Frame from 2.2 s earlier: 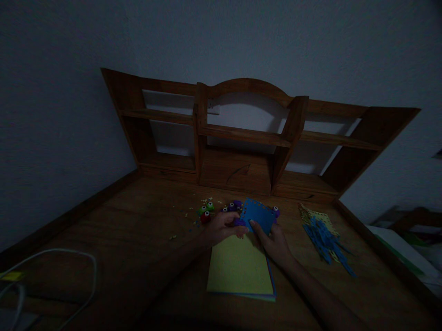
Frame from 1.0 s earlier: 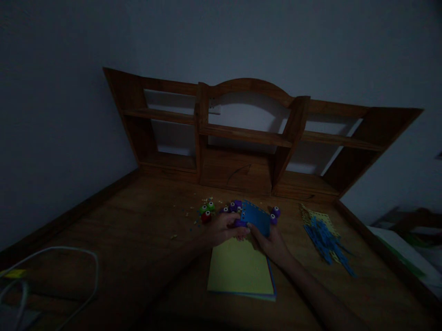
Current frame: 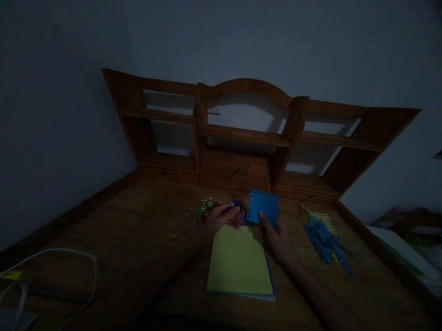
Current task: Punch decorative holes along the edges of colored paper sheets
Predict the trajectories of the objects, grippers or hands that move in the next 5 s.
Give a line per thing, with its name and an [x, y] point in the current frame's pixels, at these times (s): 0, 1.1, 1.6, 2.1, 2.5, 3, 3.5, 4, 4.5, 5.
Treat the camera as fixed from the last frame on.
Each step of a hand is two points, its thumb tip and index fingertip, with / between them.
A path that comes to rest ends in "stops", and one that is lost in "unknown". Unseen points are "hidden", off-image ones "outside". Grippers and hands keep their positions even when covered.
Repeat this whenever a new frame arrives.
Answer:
blue paper square: [263, 208] [272, 204] [286, 198] [264, 210] [246, 219] [227, 198] [224, 196] [224, 194] [225, 194] [230, 199]
purple craft punch: [232, 211] [220, 199] [217, 200] [218, 204] stops
purple craft punch: [273, 219] [273, 219] [273, 219] [273, 219] [273, 219] [273, 218] [272, 218] [271, 217] [272, 215] [266, 211]
left hand: [238, 208]/[240, 216] [227, 199]/[225, 195] [219, 204]/[219, 198] [224, 199]/[221, 192] [241, 221]/[239, 224] [228, 206]/[226, 213] [227, 203]/[229, 218] [226, 203]/[228, 218] [227, 204]/[229, 217] [231, 207]/[232, 222]
right hand: [262, 217]/[265, 230] [270, 212]/[271, 225] [285, 206]/[281, 219] unknown

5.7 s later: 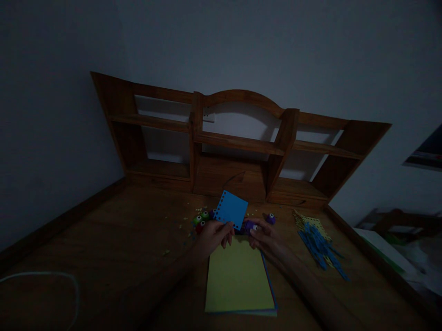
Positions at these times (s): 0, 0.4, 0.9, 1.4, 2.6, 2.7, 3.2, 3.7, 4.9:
blue paper square: [231, 211] [233, 212] [234, 213] [236, 215] [241, 220] stops
purple craft punch: [251, 227] [249, 230] [248, 229] [247, 231] [242, 238] stops
left hand: [233, 222]/[233, 237] [235, 225]/[232, 242] [234, 228]/[230, 241] [235, 230]/[229, 243] [236, 233]/[232, 247] [237, 233]/[232, 247] [236, 236]/[233, 243] [236, 237]/[233, 244] [237, 241]/[234, 247]
right hand: [252, 232]/[247, 221] [247, 239]/[246, 225] [247, 241]/[246, 224] [247, 241]/[247, 225] [246, 243]/[243, 238] [245, 242]/[243, 239] [246, 239]/[242, 234] [244, 241]/[241, 236] [245, 240]/[247, 241]

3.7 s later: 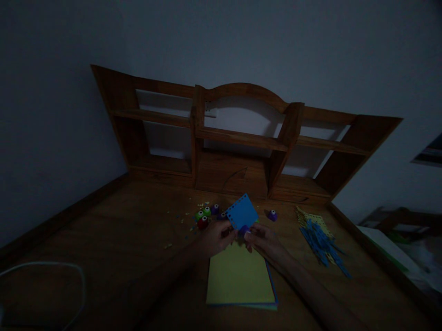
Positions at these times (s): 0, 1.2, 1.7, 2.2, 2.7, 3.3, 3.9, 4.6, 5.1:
purple craft punch: [244, 231] [245, 233] [243, 235] [243, 235] [243, 235] [243, 238] [241, 239] [243, 236] [244, 233]
left hand: [237, 232]/[234, 239] [239, 236]/[235, 242] [238, 229]/[234, 240] [238, 228]/[232, 239] [238, 230]/[233, 242] [239, 233]/[231, 243] [233, 220]/[226, 237] stops
right hand: [246, 237]/[242, 232] [247, 236]/[248, 237] [246, 237]/[248, 239] [244, 239]/[248, 242] [245, 239]/[249, 242] [244, 242]/[244, 241] [239, 248]/[240, 240] [241, 244]/[240, 236] unknown

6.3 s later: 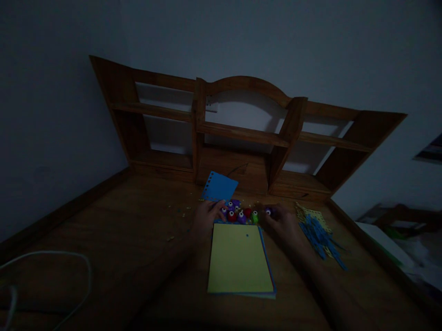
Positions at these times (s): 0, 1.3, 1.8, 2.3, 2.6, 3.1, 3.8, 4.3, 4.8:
blue paper square: [220, 188] [218, 184] [219, 185] [220, 186] [222, 187] [229, 192] [237, 198] stops
red craft punch: [232, 217] [232, 217] [232, 217] [232, 217] [232, 214] [248, 212] [245, 218] stops
left hand: [225, 200]/[226, 209] [221, 198]/[221, 202] [221, 200]/[221, 204] [223, 201]/[222, 205] [225, 203]/[224, 206] [229, 207]/[228, 212] [233, 215]/[230, 220] [232, 215]/[226, 221] [232, 216]/[225, 222]

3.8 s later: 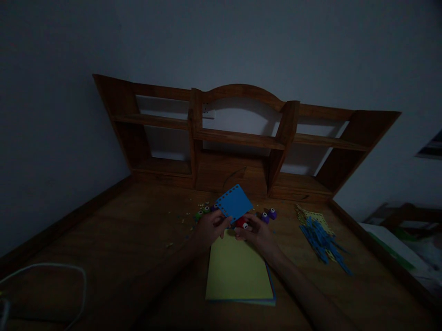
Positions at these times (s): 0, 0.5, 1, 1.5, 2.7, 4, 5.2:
blue paper square: [234, 202] [235, 204] [233, 204] [230, 204] [238, 211] stops
left hand: [231, 219]/[228, 224] [230, 220]/[224, 226] [229, 221]/[223, 227] [229, 220]/[222, 228] [231, 221]/[226, 235] [234, 227]/[231, 235] [233, 222]/[228, 237]
right hand: [238, 231]/[240, 219] [239, 231]/[241, 218] [238, 232]/[241, 219] [238, 231]/[241, 217] [239, 229]/[240, 230] [242, 228]/[242, 229] [242, 227]/[248, 235]

